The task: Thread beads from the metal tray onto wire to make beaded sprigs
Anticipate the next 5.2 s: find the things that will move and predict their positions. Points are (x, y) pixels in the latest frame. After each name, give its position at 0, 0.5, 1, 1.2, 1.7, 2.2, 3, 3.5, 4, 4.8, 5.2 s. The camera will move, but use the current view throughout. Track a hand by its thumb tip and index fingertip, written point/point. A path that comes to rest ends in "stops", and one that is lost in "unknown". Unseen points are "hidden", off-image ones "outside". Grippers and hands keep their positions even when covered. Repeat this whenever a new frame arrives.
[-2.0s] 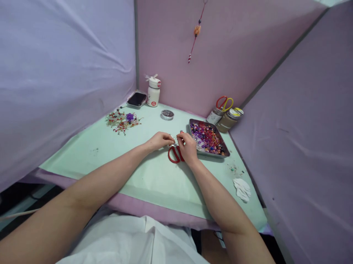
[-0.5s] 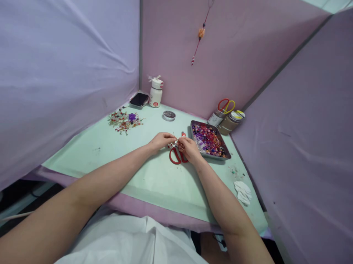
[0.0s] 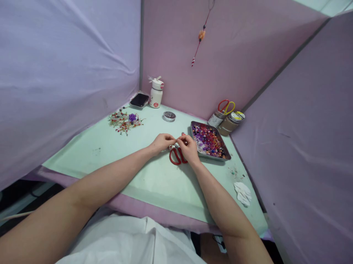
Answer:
right hand: (178, 139)/(178, 141) (179, 139)/(178, 141) (182, 136)/(181, 137) (180, 137)/(178, 140) (180, 136)/(181, 140) (177, 140)/(177, 139) (178, 142)/(178, 143) (176, 145)/(178, 145) (182, 137)/(184, 136) (179, 138)/(179, 141) (178, 140)/(181, 135)

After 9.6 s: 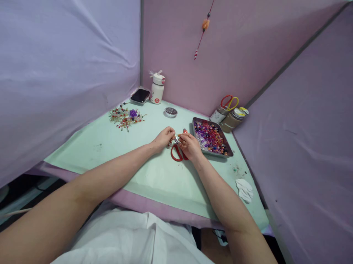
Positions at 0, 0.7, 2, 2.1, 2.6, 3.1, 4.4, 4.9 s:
beaded wire sprig: (176, 139) (175, 139) (176, 141) (176, 140) (176, 140) (176, 139) (171, 145) (170, 146)
left hand: (177, 133)/(174, 134) (175, 134)/(173, 134) (179, 139)/(176, 135) (178, 139)/(176, 135) (178, 140)/(177, 135) (178, 141)/(176, 136) (179, 144)/(178, 140) (178, 147)/(178, 145)
right hand: (180, 135)/(183, 134) (179, 137)/(184, 137) (183, 137)/(182, 134) (182, 138)/(180, 134) (180, 137)/(178, 137) (179, 138)/(177, 139) (179, 138)/(175, 138) (179, 139)/(173, 140)

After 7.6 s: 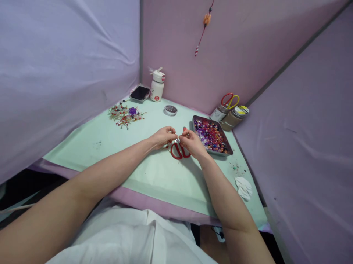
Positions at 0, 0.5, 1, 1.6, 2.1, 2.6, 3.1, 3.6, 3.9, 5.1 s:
right hand: (179, 136)/(183, 135) (180, 136)/(184, 135) (177, 136)/(176, 137) (181, 134)/(179, 137) (181, 135)/(180, 138) (186, 132)/(182, 132) (180, 134)/(178, 135) (181, 136)/(181, 137) (178, 137)/(180, 139) (181, 133)/(182, 133)

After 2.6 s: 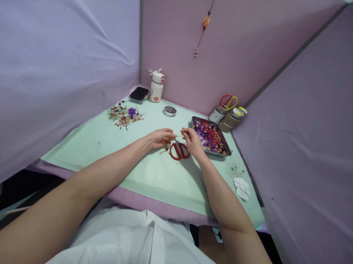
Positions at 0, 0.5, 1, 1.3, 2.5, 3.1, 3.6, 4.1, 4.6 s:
right hand: (185, 133)/(181, 133) (179, 135)/(177, 136) (180, 137)/(180, 137) (177, 138)/(179, 140) (180, 134)/(181, 134) stops

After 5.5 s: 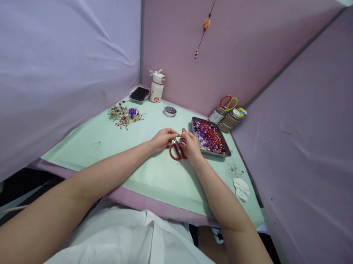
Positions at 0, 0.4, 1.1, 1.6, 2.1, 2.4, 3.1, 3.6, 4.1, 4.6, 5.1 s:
left hand: (180, 135)/(177, 135) (181, 136)/(177, 130) (175, 141)/(179, 129) (174, 138)/(173, 127) (174, 139)/(176, 128) (174, 139)/(174, 128) (176, 137)/(172, 129) (176, 136)/(172, 129) (176, 136)/(173, 130) (177, 136)/(176, 138) (178, 135)/(176, 137)
right hand: (181, 135)/(184, 137) (181, 135)/(183, 137) (177, 136)/(180, 143) (180, 137)/(178, 140) (178, 137)/(178, 141) (179, 137)/(177, 140) (182, 135)/(180, 137) stops

